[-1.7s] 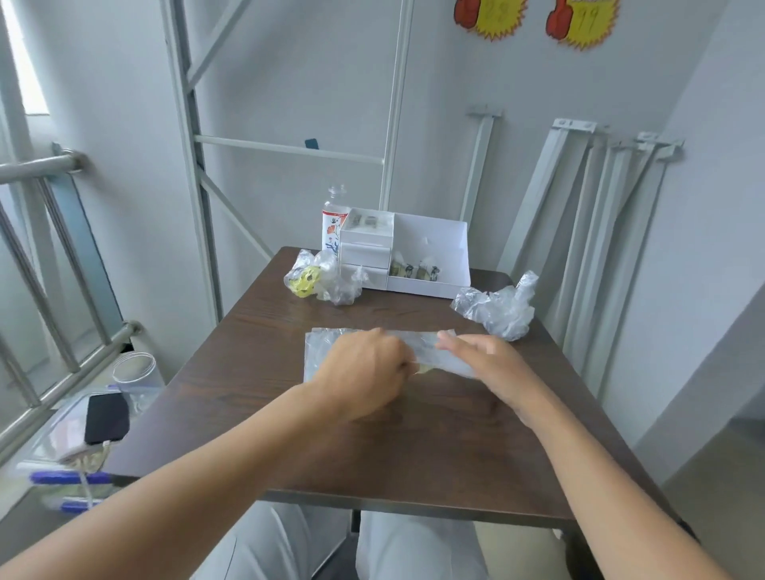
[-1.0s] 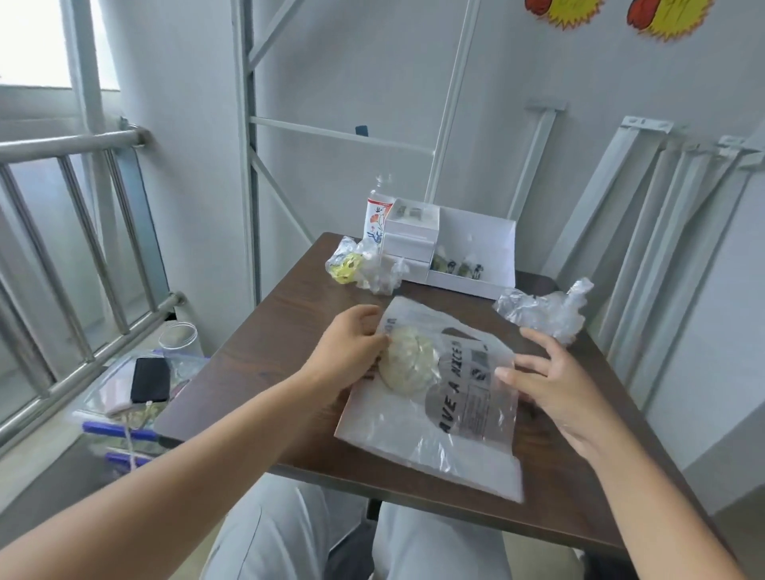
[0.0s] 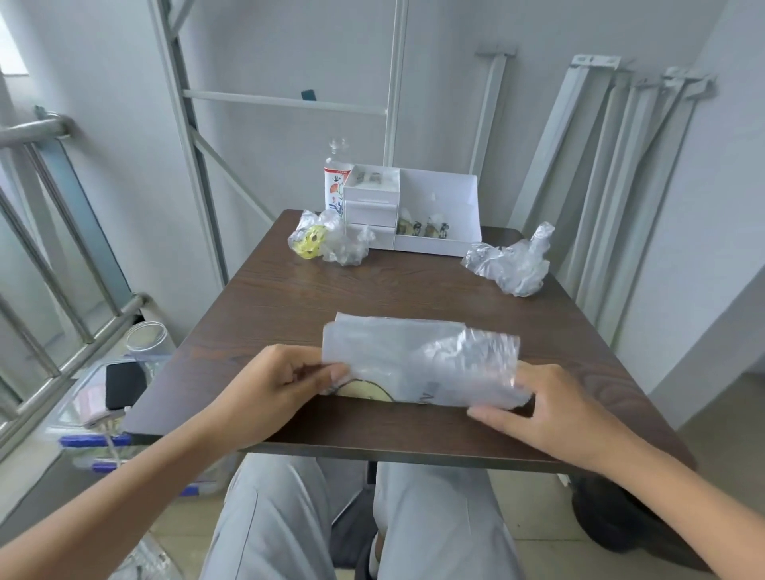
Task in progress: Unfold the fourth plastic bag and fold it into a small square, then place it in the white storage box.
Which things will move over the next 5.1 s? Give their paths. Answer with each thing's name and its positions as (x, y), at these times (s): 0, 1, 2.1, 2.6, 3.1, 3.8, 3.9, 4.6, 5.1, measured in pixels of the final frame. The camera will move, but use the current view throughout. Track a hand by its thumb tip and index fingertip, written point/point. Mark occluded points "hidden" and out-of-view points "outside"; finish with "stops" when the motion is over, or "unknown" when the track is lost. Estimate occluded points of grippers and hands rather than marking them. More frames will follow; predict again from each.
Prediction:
clear smiley-face plastic bag: (421, 362) (403, 346) (409, 342) (400, 349) (390, 348) (396, 373) (398, 366) (395, 350) (389, 355)
left hand: (344, 363)/(341, 384) (343, 324)/(327, 321) (372, 346)/(383, 320) (376, 346)/(368, 306) (350, 367)/(333, 367) (369, 419)/(397, 405) (384, 401)/(397, 395) (368, 329)/(354, 319) (360, 329)/(341, 307)
right hand: (472, 407)/(470, 394) (454, 327)/(474, 345) (400, 332)/(398, 321) (432, 341)/(439, 307) (389, 369)/(384, 332) (440, 412)/(426, 394) (441, 387)/(430, 381) (430, 321)/(444, 349) (434, 320)/(437, 323)

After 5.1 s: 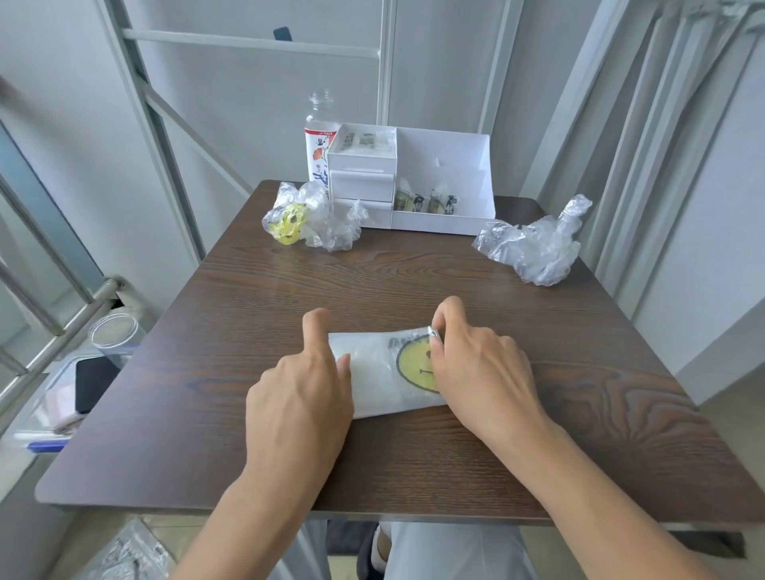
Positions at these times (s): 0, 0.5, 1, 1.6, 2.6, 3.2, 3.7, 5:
clear smiley-face plastic bag: (387, 373) (393, 374) (392, 373) (392, 375) (404, 448) (396, 430) (411, 485) (423, 427)
left hand: (349, 343)/(324, 315) (330, 379)/(348, 366) (386, 375)/(388, 325) (354, 383)/(366, 326) (401, 522)/(404, 440) (331, 438)/(389, 408) (349, 541)/(411, 493) (366, 434)/(419, 412)
right hand: (442, 325)/(446, 330) (458, 347)/(436, 340) (402, 370)/(396, 323) (424, 373)/(408, 327) (451, 516)/(424, 429) (407, 516)/(401, 458) (476, 494)/(448, 490) (455, 401)/(445, 396)

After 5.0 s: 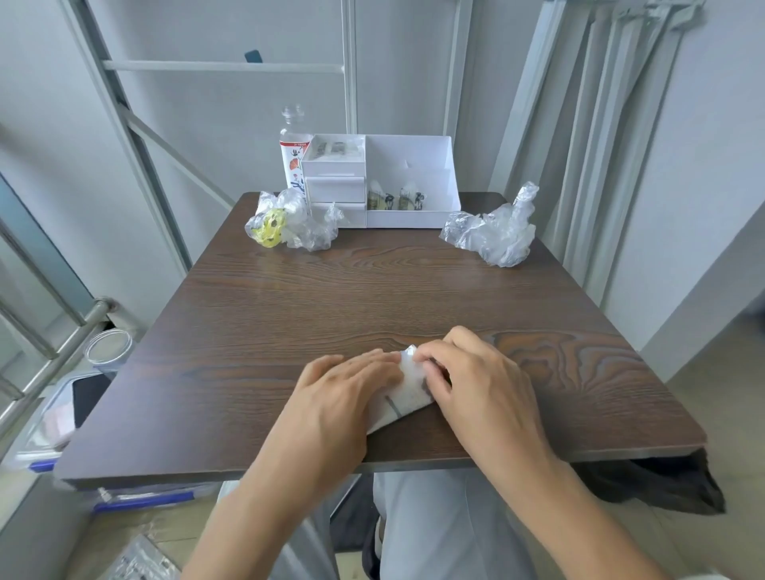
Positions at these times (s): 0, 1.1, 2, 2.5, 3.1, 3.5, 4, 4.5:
clear smiley-face plastic bag: (400, 392) (398, 435) (397, 407) (392, 407) (413, 426) (403, 318) (442, 171) (438, 185)
left hand: (350, 403)/(395, 379) (355, 499)/(405, 434) (393, 370)/(359, 364) (370, 375)/(358, 383) (411, 448)/(408, 412) (413, 326)/(391, 335) (439, 185)/(439, 192) (403, 196)/(415, 188)
right hand: (427, 368)/(418, 364) (433, 469)/(421, 455) (410, 388)/(416, 371) (411, 392)/(413, 400) (416, 433)/(407, 405) (415, 309)/(421, 312) (451, 175)/(451, 179) (447, 180)/(443, 179)

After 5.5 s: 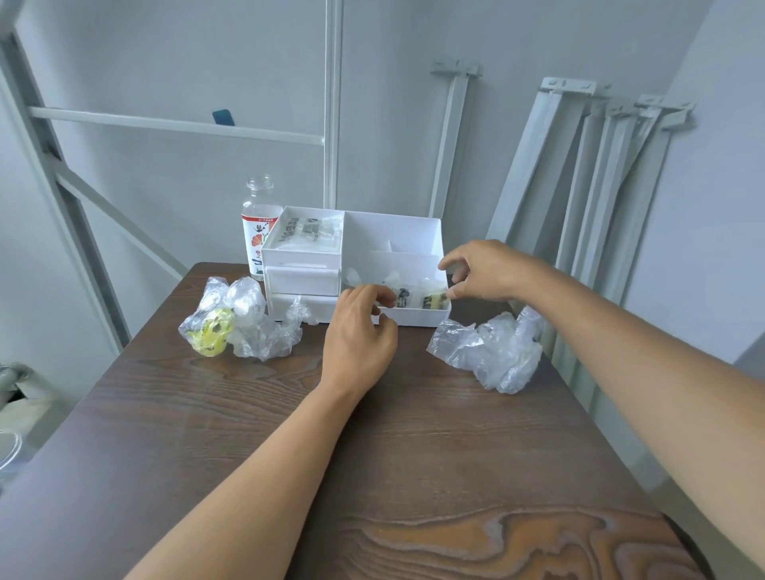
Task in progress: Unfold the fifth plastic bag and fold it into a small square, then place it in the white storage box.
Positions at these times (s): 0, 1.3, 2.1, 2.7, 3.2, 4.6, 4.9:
clear smiley-face plastic bag: (493, 348) (384, 384) (370, 395) (398, 432) (403, 450) (386, 465) (425, 460)
left hand: (379, 319)/(393, 304) (319, 386)/(305, 372) (256, 385)/(221, 312) (388, 440)/(376, 378) (298, 391)/(300, 396) (321, 414)/(300, 439) (286, 392)/(282, 424)
right hand: (446, 292)/(440, 264) (438, 393)/(445, 361) (480, 393)/(479, 399) (453, 440)/(462, 414) (522, 389)/(511, 382) (468, 393)/(477, 403) (520, 426)/(521, 429)

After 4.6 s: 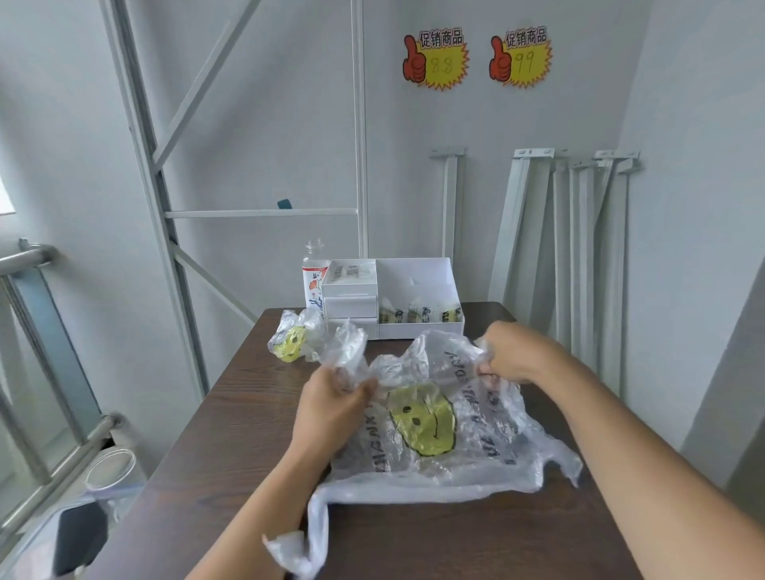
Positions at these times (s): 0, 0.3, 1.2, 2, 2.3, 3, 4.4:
clear smiley-face plastic bag: (424, 421) (453, 419) (471, 417) (471, 420) (470, 421) (465, 439) (442, 468)
left hand: (376, 378)/(362, 399) (350, 369)/(348, 392) (306, 363)/(307, 370) (276, 340)/(290, 350) (281, 348)/(286, 368) (350, 493)/(377, 466) (255, 514)/(307, 485)
right hand: (479, 367)/(487, 374) (523, 391)/(525, 395) (531, 346)/(535, 349) (570, 330)/(563, 338) (555, 346)/(553, 361) (565, 426)/(606, 458) (564, 512)/(584, 544)

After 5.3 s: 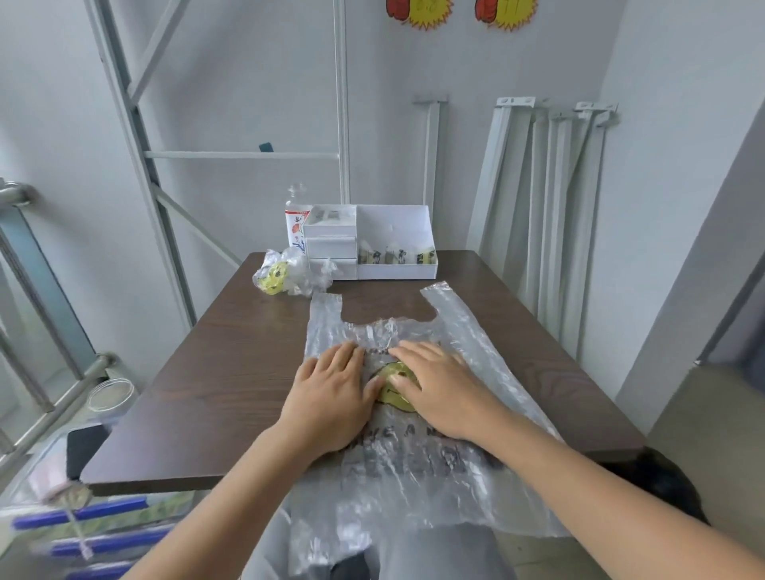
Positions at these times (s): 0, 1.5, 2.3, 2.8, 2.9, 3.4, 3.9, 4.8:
clear smiley-face plastic bag: (400, 401) (405, 404) (428, 379) (425, 364) (422, 357) (425, 367) (438, 387) (410, 355)
left hand: (381, 372)/(364, 344) (332, 328)/(319, 302) (389, 333)/(362, 305) (391, 338)/(398, 338) (404, 371)/(408, 377) (399, 390)/(372, 350) (374, 536)/(409, 426) (310, 316)/(338, 321)
right hand: (391, 370)/(389, 340) (438, 325)/(450, 296) (464, 324)/(473, 301) (439, 338)/(446, 307) (420, 368)/(432, 332) (459, 385)/(471, 344) (503, 437)/(482, 387) (494, 355)/(495, 372)

